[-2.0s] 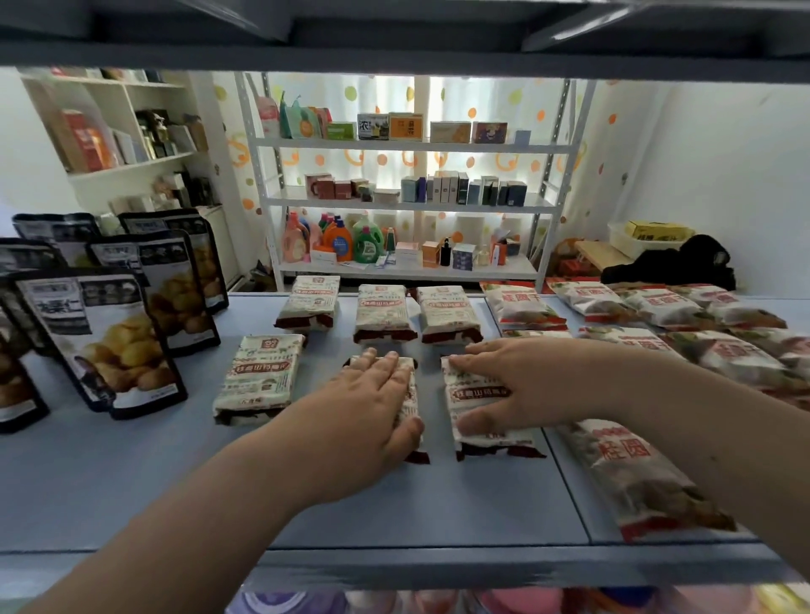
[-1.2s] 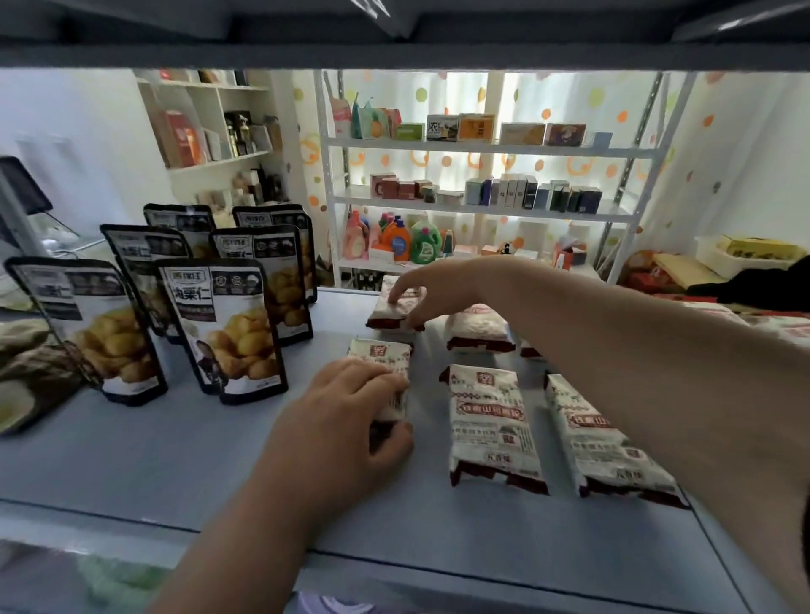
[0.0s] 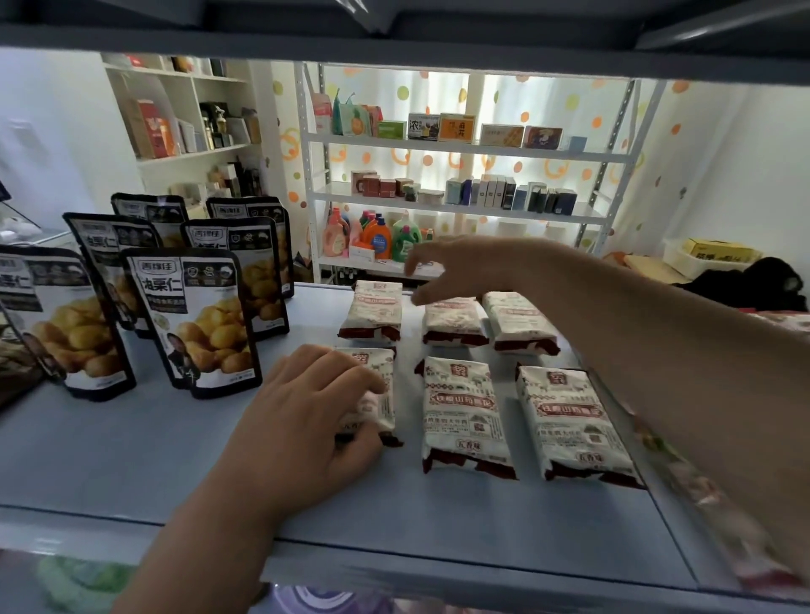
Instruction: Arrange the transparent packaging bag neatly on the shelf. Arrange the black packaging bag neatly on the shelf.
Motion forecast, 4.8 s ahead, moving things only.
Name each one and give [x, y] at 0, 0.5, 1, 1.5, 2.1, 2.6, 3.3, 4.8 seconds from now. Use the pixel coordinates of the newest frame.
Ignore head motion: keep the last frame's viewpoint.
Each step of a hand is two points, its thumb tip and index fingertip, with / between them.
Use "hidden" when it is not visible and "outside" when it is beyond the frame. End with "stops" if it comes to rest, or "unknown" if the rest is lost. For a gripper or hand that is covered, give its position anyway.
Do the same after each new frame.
white snack packet with red trim: [572, 422] [572, 399] [573, 400] [569, 417] stops
black chestnut pouch: [247, 272] [247, 272] [247, 272] [247, 272] [247, 272] [247, 272] [247, 272] [268, 259]
black chestnut pouch: [259, 222] [259, 222] [259, 222] [259, 222] [259, 222] [259, 222] [259, 222] [313, 220]
left hand: [373, 422]/[378, 394] [602, 480]/[639, 423] [589, 463]/[633, 423] [547, 488]/[543, 406] outside outside outside [258, 235]/[260, 225]
right hand: [410, 298]/[405, 272] [537, 321]/[495, 295] [540, 331]/[501, 313] [573, 418]/[541, 363] outside outside [80, 554]/[101, 464] [317, 207]/[312, 208]

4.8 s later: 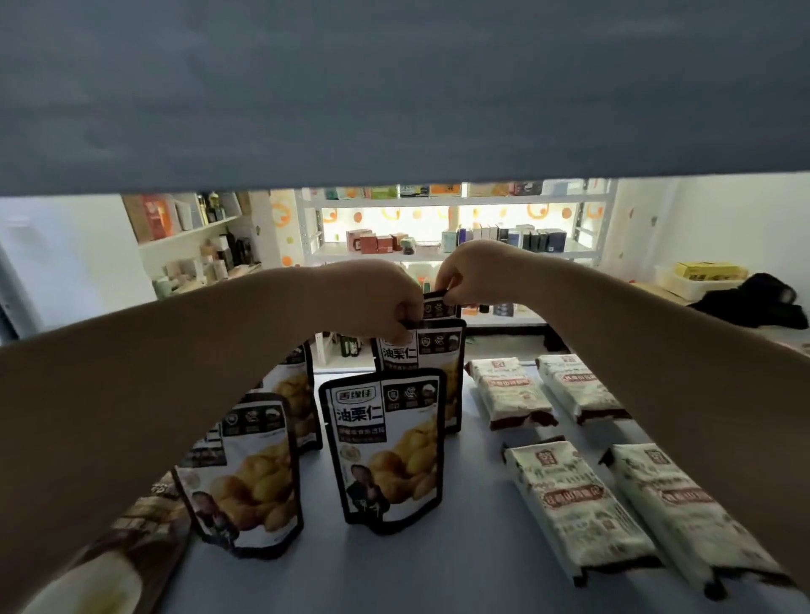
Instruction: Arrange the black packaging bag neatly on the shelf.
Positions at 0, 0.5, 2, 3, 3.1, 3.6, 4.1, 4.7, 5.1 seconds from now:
white snack packet with red trim: [576, 506] [576, 506] [548, 489] [582, 499] stops
black chestnut pouch: [386, 447] [386, 447] [469, 457] [402, 472] stops
black chestnut pouch: [437, 308] [437, 308] [417, 306] stops
black chestnut pouch: [243, 479] [243, 479] [243, 479] [256, 481] [260, 482] [281, 473] stops
black chestnut pouch: [291, 395] [291, 395] [291, 395] [291, 395] [291, 395] [259, 381] [298, 365] stops
black chestnut pouch: [264, 316] [264, 316] [264, 316] [264, 316] [264, 316] [264, 316] [247, 353] [292, 321] [308, 317]
left hand: [412, 336]/[412, 325] [411, 331]/[418, 312] [462, 420]/[467, 359] [206, 445]/[213, 434] [198, 449]/[201, 431] [239, 364]/[248, 344] [249, 331]/[248, 315] [272, 326]/[273, 310] [299, 322]/[301, 307]
right hand: [446, 296]/[436, 297] [438, 297]/[433, 296] [528, 511]/[514, 449] [252, 425]/[243, 387] [259, 418]/[250, 399] [266, 389]/[273, 388] [328, 316]/[321, 310] [316, 327]/[320, 330] [318, 326]/[321, 330]

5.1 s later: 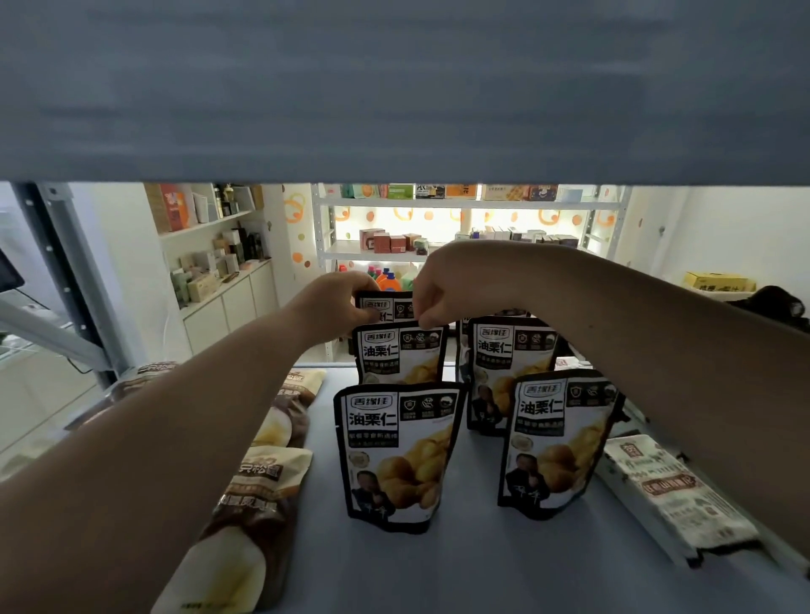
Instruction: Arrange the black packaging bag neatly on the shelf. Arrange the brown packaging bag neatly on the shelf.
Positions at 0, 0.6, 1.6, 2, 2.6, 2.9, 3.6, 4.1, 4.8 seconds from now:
black chestnut pouch: [557, 443] [557, 443] [560, 447] [563, 447] [542, 454] stops
black chestnut pouch: [397, 456] [397, 456] [415, 440] [412, 445] [418, 449] stops
brown and cream snack bag: [240, 532] [240, 532] [240, 532] [240, 532] [240, 532] [240, 532] [218, 536] [215, 555] [221, 555]
left hand: [377, 315]/[380, 300] [389, 434]/[370, 382] [399, 490]/[378, 444] [404, 498]/[360, 421] outside/[450, 605] outside outside [217, 417]/[241, 369] [312, 407]/[316, 382]
right hand: [418, 318]/[417, 322] [538, 322]/[532, 294] [585, 421]/[565, 412] [590, 442]/[597, 406] outside/[526, 603] outside [157, 603]/[197, 505] outside/[219, 497] [192, 593]/[224, 496]

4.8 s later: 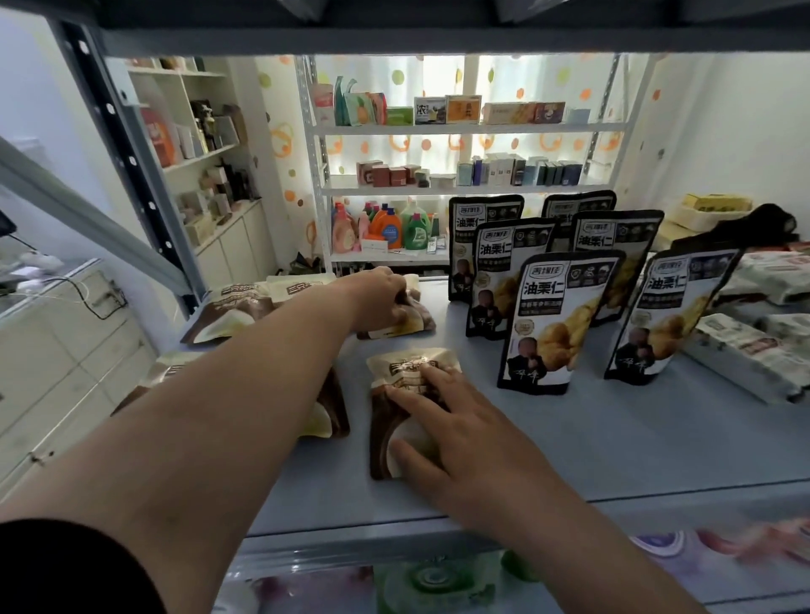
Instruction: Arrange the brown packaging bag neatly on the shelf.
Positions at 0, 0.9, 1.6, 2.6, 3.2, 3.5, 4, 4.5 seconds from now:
brown and cream snack bag: [411, 411] [403, 397] [321, 438] stops
brown and cream snack bag: [399, 310] [358, 307] stops
brown and cream snack bag: [323, 408] [323, 408] [298, 392] [308, 403] [308, 407] [310, 407] [300, 410] [300, 410]
brown and cream snack bag: [291, 291] hidden [303, 309] [317, 306] stops
brown and cream snack bag: [154, 380] [154, 380] [154, 380] [154, 380] [154, 380] [154, 380] [205, 383] [195, 389]
left hand: [408, 312]/[402, 292] [372, 304]/[375, 272] [321, 412]/[326, 368] [320, 424]/[336, 368] [310, 433]/[335, 373] [313, 431]/[335, 371] [194, 409]/[204, 383] [199, 409]/[203, 366]
right hand: [394, 441]/[390, 372] [401, 415]/[390, 363] [316, 283]/[299, 258] [310, 316]/[310, 297] [320, 312]/[305, 294] [320, 312]/[300, 298] [238, 301]/[201, 284] [225, 313]/[216, 302]

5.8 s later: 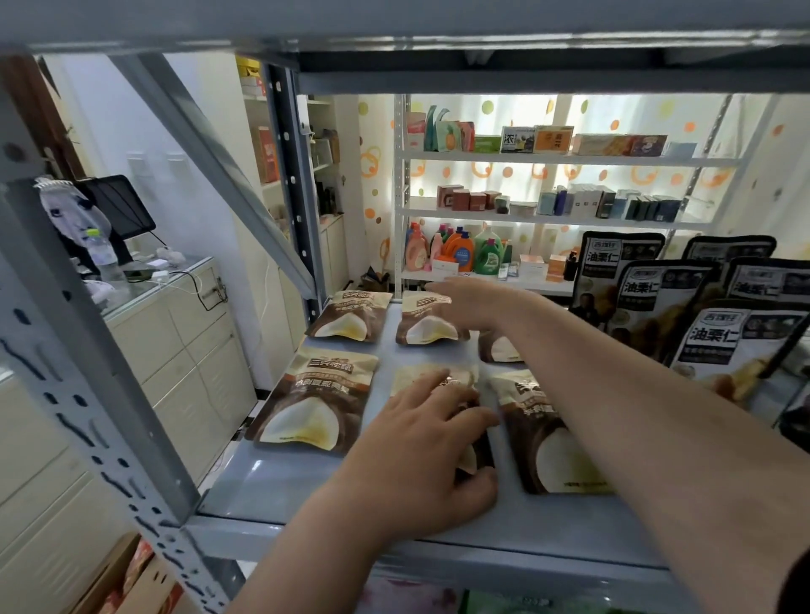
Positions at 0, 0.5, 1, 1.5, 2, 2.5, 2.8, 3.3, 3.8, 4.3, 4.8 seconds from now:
black chestnut pouch: [791, 423] [791, 423] [791, 423] [791, 423] outside outside stops
black chestnut pouch: [734, 354] [734, 354] [734, 354] [734, 354] [722, 374] [766, 384] stops
brown and cream snack bag: [551, 437] [566, 431] [574, 435] [618, 448] stops
brown and cream snack bag: [502, 344] [516, 334] [512, 335] [524, 338] stops
brown and cream snack bag: [440, 411] [422, 411] stops
left hand: [494, 470]/[501, 410] [561, 475]/[577, 432] [560, 483]/[572, 430] [670, 421]/[657, 356] [668, 389]/[670, 360] [717, 370]/[693, 338] outside outside outside outside outside
right hand: [435, 307]/[428, 284] [513, 332]/[502, 325] [518, 320]/[494, 303] outside outside outside outside outside outside outside outside

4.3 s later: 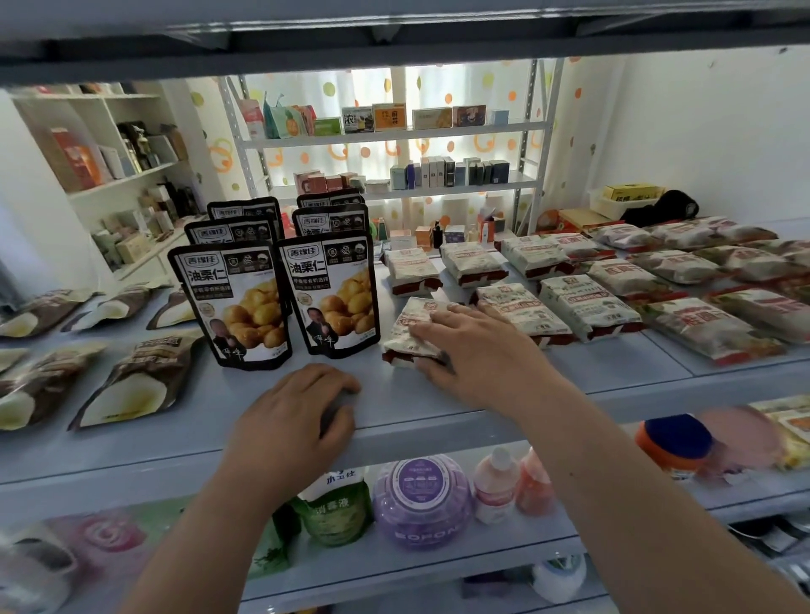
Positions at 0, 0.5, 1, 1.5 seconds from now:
white snack packet with red trim: [415, 329] [428, 330] stops
white snack packet with red trim: [590, 305] [590, 305] [569, 299] [575, 300]
right hand: [417, 359]/[411, 326] [450, 351]/[425, 326] [581, 300]/[568, 281] [580, 313]/[581, 289]

